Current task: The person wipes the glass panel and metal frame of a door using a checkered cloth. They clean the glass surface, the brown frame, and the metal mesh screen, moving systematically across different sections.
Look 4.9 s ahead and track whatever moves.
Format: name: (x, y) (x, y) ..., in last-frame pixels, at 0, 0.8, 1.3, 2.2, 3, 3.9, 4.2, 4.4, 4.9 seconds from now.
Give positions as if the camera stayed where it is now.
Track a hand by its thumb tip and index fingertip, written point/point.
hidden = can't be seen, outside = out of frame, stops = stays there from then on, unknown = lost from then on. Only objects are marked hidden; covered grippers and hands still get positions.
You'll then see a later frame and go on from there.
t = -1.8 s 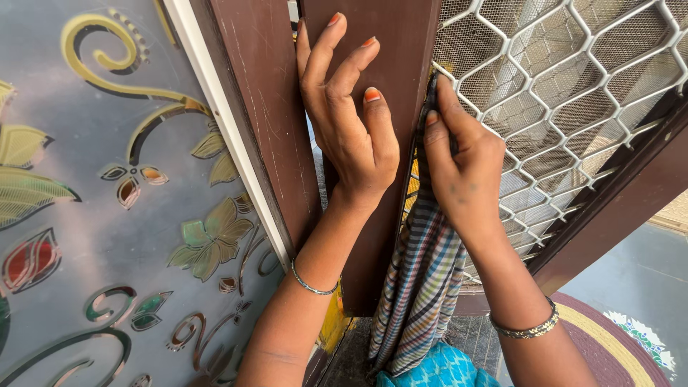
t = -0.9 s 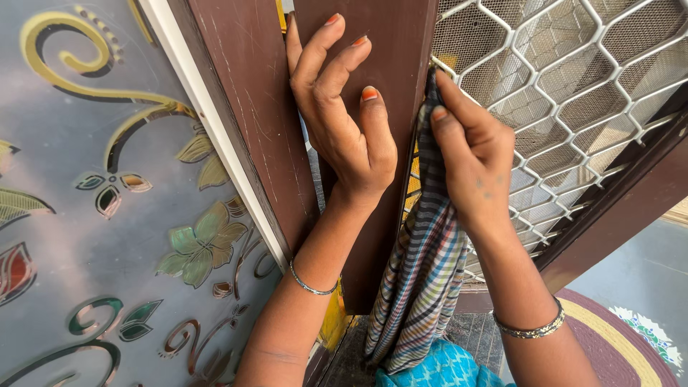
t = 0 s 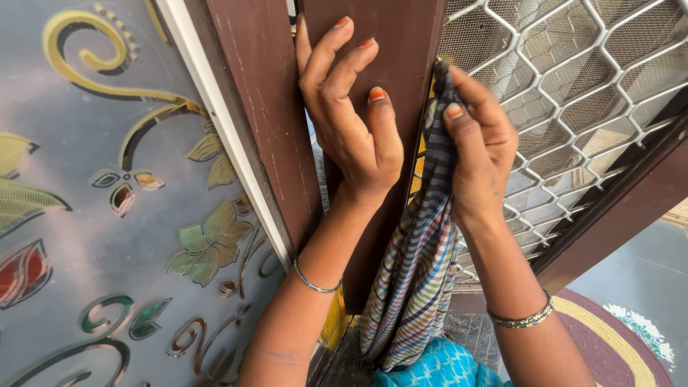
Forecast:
checkered cloth: (419, 263) (462, 304) (549, 376) outside outside outside outside outside (509, 382)
left hand: (374, 87)/(368, 45) (430, 145)/(430, 111) (634, 266)/(641, 217) outside outside (626, 276)/(589, 292) (589, 286)/(584, 278) (574, 286)/(582, 285) (541, 267)/(546, 246)
right hand: (452, 112)/(447, 73) (509, 171)/(493, 146) (608, 290)/(610, 256) outside outside (651, 306)/(642, 308) outside (583, 294)/(572, 245) outside

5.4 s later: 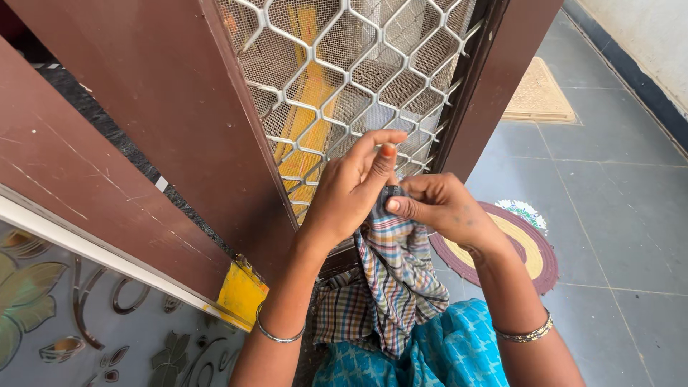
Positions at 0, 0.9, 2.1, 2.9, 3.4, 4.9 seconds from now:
checkered cloth: (392, 274) (402, 278) (393, 275) (363, 279) (301, 283) (278, 283)
left hand: (394, 152)/(397, 139) (435, 183)/(426, 184) (405, 150)/(420, 149) (320, 191)/(307, 152) (213, 181)/(139, 163) (219, 187)/(172, 162)
right hand: (396, 204)/(392, 203) (454, 185)/(450, 168) (407, 207)/(407, 190) (361, 193)/(374, 160) (285, 173)/(269, 146) (264, 173)/(255, 157)

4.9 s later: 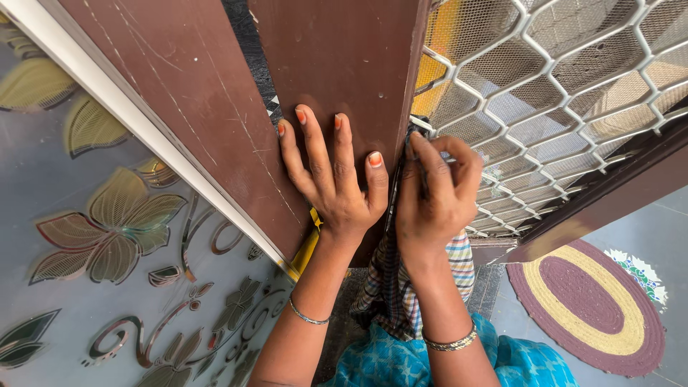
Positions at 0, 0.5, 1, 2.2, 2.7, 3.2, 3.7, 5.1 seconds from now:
checkered cloth: (396, 274) (395, 268) (393, 263) (514, 285) (515, 281) (564, 273) (534, 288) (440, 274)
left hand: (371, 154)/(339, 114) (371, 152)/(339, 112) (366, 149)/(334, 109) (584, 201)/(588, 200) outside outside (628, 258)/(614, 240) (441, 210)/(423, 199)
right hand: (416, 154)/(420, 134) (420, 152)/(431, 140) (418, 142)/(429, 131) (625, 235)/(623, 224) outside outside (641, 273)/(660, 265) (482, 237)/(471, 235)

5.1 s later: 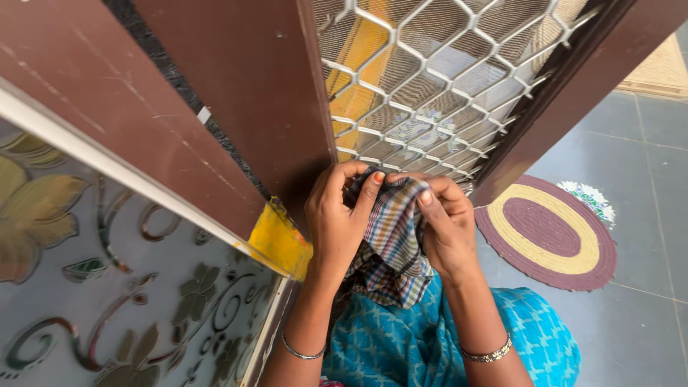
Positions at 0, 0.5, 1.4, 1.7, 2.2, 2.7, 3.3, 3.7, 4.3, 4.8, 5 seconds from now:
checkered cloth: (392, 236) (348, 237) (337, 231) (350, 237) (343, 254) (339, 238) (345, 236) (346, 234) (363, 252) (348, 246) (354, 242)
left hand: (383, 177)/(366, 170) (303, 150)/(258, 128) (305, 163)/(281, 139) (304, 165)/(280, 139) (302, 161)/(284, 135) (301, 161)/(286, 136) (302, 160)/(288, 130) (305, 161)/(295, 131) (312, 171)/(297, 136) (309, 166)/(298, 135) (309, 162)/(296, 134)
right hand: (424, 194)/(416, 194) (343, 145)/(362, 105) (342, 129)/(326, 103) (370, 153)/(363, 141) (335, 168)/(328, 137) (338, 148)/(324, 117) (335, 123)/(332, 117) (347, 130)/(337, 118) (393, 166)/(391, 162) (341, 156)/(337, 144) (347, 161)/(343, 147)

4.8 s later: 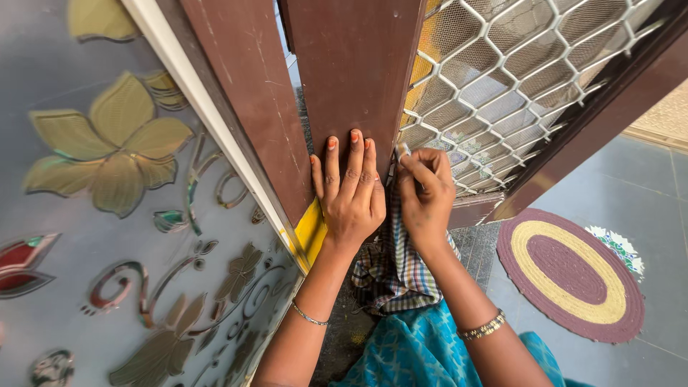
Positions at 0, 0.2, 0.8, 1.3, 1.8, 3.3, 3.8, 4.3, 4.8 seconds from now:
checkered cloth: (400, 258) (405, 255) (413, 253) (415, 249) (427, 241) (513, 241) (508, 233) (485, 237) (456, 241)
left hand: (371, 173)/(368, 141) (372, 170)/(366, 140) (376, 171)/(368, 142) (377, 174)/(370, 144) (403, 185)/(397, 153) (553, 207)/(587, 189) (506, 179)/(524, 175) (483, 201)/(482, 202) (438, 198)/(441, 202)
right hand: (404, 168)/(402, 156) (407, 173)/(407, 160) (399, 167)/(395, 162) (410, 173)/(407, 159) (439, 173)/(434, 163) (564, 202)/(561, 205) (565, 205)/(560, 206) (544, 209)/(538, 209) (496, 199)/(494, 202)

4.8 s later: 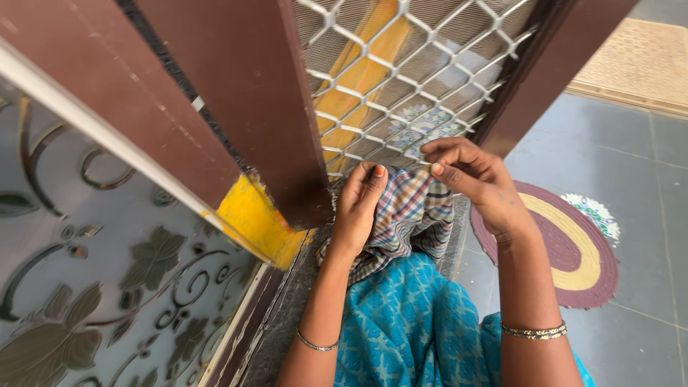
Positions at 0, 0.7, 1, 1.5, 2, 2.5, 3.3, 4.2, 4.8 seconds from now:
checkered cloth: (400, 217) (350, 230) (344, 220) (336, 222) (336, 225) (341, 226) (344, 226) (371, 214) (373, 213)
left hand: (381, 172)/(387, 176) (329, 179)/(321, 157) (302, 166)/(276, 137) (307, 155)/(268, 129) (310, 158)/(273, 133) (309, 156)/(275, 133) (305, 158)/(278, 134) (306, 169)/(278, 140) (358, 160)/(344, 157)
right hand: (437, 169)/(436, 172) (334, 176)/(337, 158) (353, 144)/(349, 117) (329, 150)/(313, 117) (340, 148)/(323, 108) (335, 148)/(319, 115) (335, 165)/(330, 121) (390, 155)/(373, 144) (378, 170)/(366, 157)

